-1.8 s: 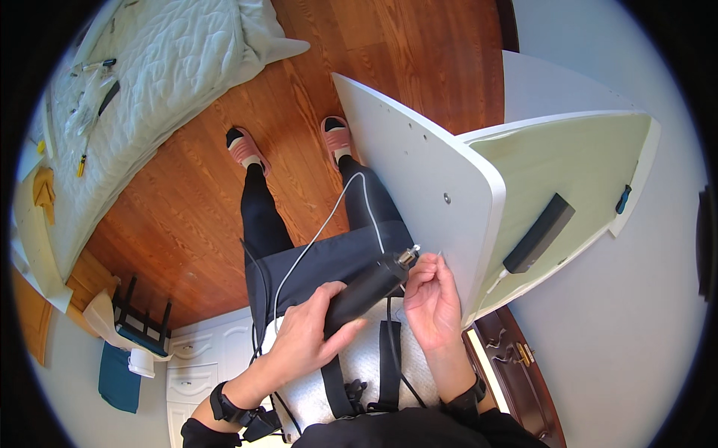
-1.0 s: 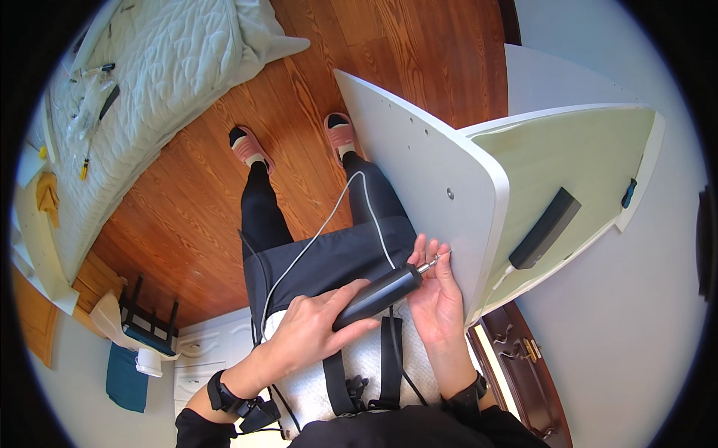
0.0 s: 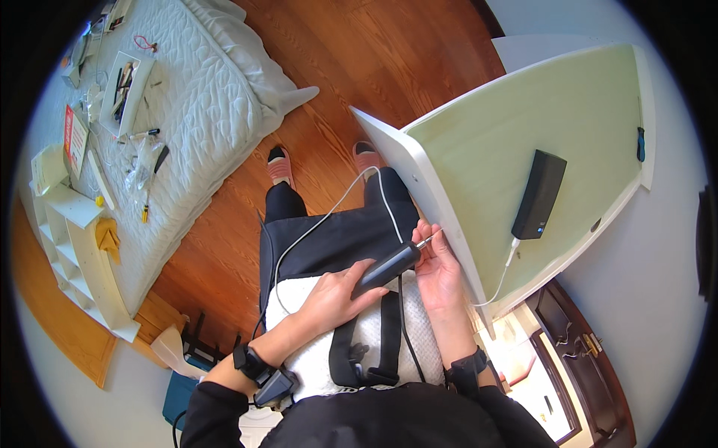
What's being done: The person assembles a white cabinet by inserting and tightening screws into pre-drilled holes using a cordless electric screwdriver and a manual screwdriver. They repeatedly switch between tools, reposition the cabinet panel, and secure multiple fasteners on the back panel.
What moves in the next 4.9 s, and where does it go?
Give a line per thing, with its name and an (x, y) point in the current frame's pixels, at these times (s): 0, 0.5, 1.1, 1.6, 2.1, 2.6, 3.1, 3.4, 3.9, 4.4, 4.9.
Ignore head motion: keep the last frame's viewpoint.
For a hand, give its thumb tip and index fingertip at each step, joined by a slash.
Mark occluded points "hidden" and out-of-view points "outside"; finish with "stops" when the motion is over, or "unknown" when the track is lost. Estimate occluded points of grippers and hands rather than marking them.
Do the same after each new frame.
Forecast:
silver screw: (435, 236) (436, 233) (439, 233) (441, 230) (443, 229) stops
right hand: (440, 232)/(433, 223) (443, 232)/(435, 222) (442, 233)/(431, 221) (442, 233)/(430, 219) (440, 235)/(428, 218) (442, 240)/(421, 218) (411, 261)/(393, 226) (411, 260)/(396, 229) (411, 258)/(396, 229) (396, 240)/(387, 239) (396, 238)/(389, 240)

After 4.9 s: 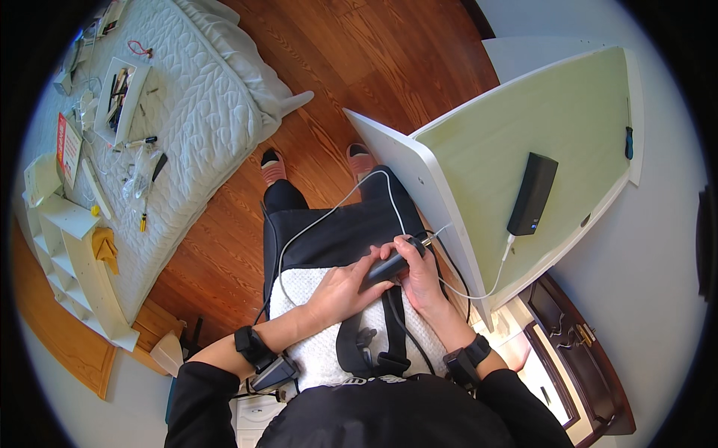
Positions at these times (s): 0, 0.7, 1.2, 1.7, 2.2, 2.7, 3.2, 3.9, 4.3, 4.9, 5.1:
left hand: (387, 288)/(377, 251) (387, 287)/(377, 249) (388, 287)/(377, 251) (388, 286)/(378, 251) (371, 298)/(376, 256) (373, 298)/(375, 256) (380, 290)/(377, 255) stops

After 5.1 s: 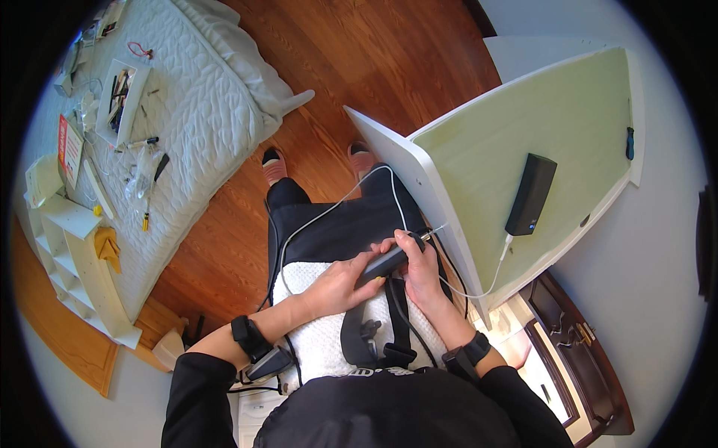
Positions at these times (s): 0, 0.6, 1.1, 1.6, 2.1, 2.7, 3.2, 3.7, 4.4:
black electric screwdriver: (388, 260) (389, 259) (385, 256) (384, 259) (388, 257) (386, 259) (344, 271) (220, 253) (176, 158)
left hand: (382, 285)/(377, 256) (381, 285)/(377, 256) (381, 283)/(378, 252) (382, 288)/(377, 253) (380, 283)/(378, 253) (381, 284)/(375, 255) (347, 297)/(337, 270) (254, 271)/(236, 250) (194, 169)/(183, 165)
right hand: (398, 233)/(391, 236) (398, 233)/(390, 236) (401, 230)/(392, 239) (403, 230)/(393, 242) (402, 231)/(393, 240) (401, 232)/(394, 241) (450, 229)/(441, 223) (471, 224)/(463, 216) (376, 251)/(373, 251)

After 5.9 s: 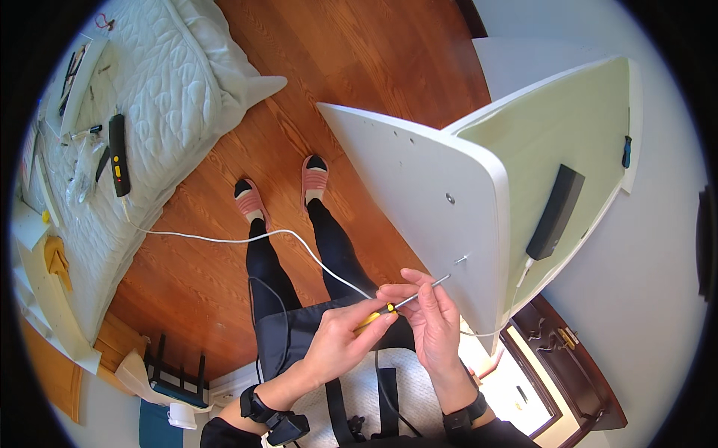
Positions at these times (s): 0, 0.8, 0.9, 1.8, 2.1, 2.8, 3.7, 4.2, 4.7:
yellow-handled manual screwdriver: (388, 309) (393, 307) (394, 303) (410, 291) (415, 300) (399, 295) (392, 304) (398, 305) (399, 308)
left hand: (391, 320)/(389, 305) (388, 283)/(417, 308) (394, 283)/(426, 306) (417, 310)/(422, 277) (414, 292)/(438, 309) (405, 297)/(415, 280) (408, 314)/(412, 306) (409, 318)/(411, 306) (402, 320)/(400, 301)
right hand: (430, 283)/(403, 270) (441, 288)/(421, 273) (480, 335)/(483, 292) (501, 298)/(500, 256) (492, 304)/(490, 266) (492, 294)/(492, 248) (500, 293)/(498, 251) (488, 297)/(495, 261) (478, 298)/(487, 269)

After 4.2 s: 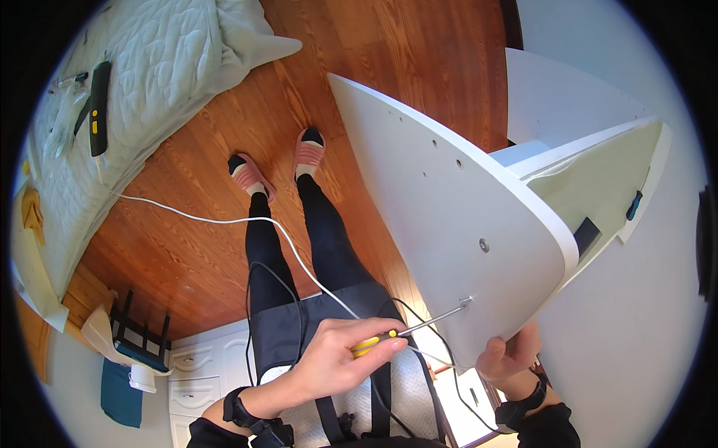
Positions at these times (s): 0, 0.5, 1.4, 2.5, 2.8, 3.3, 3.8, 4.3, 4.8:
yellow-handled manual screwdriver: (390, 335) (387, 342) (361, 342) (371, 401) (373, 396) (413, 336) (389, 332) (416, 351) (428, 313)
silver screw: (466, 300) (465, 300) hidden hidden hidden (471, 306) (471, 305) (471, 308) (481, 300)
left hand: (398, 346)/(401, 332) (390, 347)/(391, 329) (392, 341)/(389, 334) (394, 361)/(396, 360) (393, 359)/(402, 343) (404, 335)/(414, 340) (407, 337)/(420, 318) (400, 349)/(419, 315) (396, 337)/(425, 301)
right hand: (481, 337)/(497, 302) (470, 334)/(486, 308) (498, 206)/(503, 178) (596, 177)/(581, 211) (602, 194)/(579, 204) (523, 343)/(527, 289) (505, 337)/(485, 319) (496, 372)/(485, 351) (521, 329)/(512, 293)

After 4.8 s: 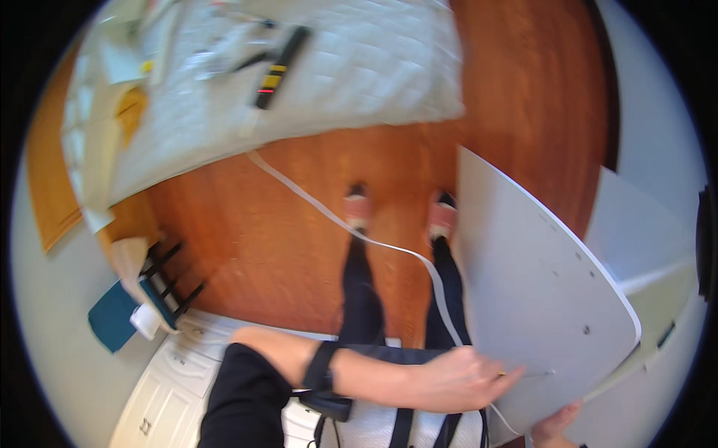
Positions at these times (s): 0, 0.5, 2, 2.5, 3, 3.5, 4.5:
yellow-handled manual screwdriver: (505, 374) (205, 115) hidden (174, 100) (174, 100) (217, 173) (434, 408)
left hand: (481, 385)/(516, 361) (231, 126)/(224, 113) (217, 63)/(215, 57) (257, 127)/(253, 117) (300, 266)/(305, 245) (217, 106)/(220, 93) (417, 396)/(431, 386)
right hand: (559, 407)/(559, 379) (579, 387)/(584, 351) (581, 369)/(588, 353) (359, 260)/(375, 231) (346, 244)/(334, 240) (384, 312)/(386, 296) (496, 392)/(499, 379)

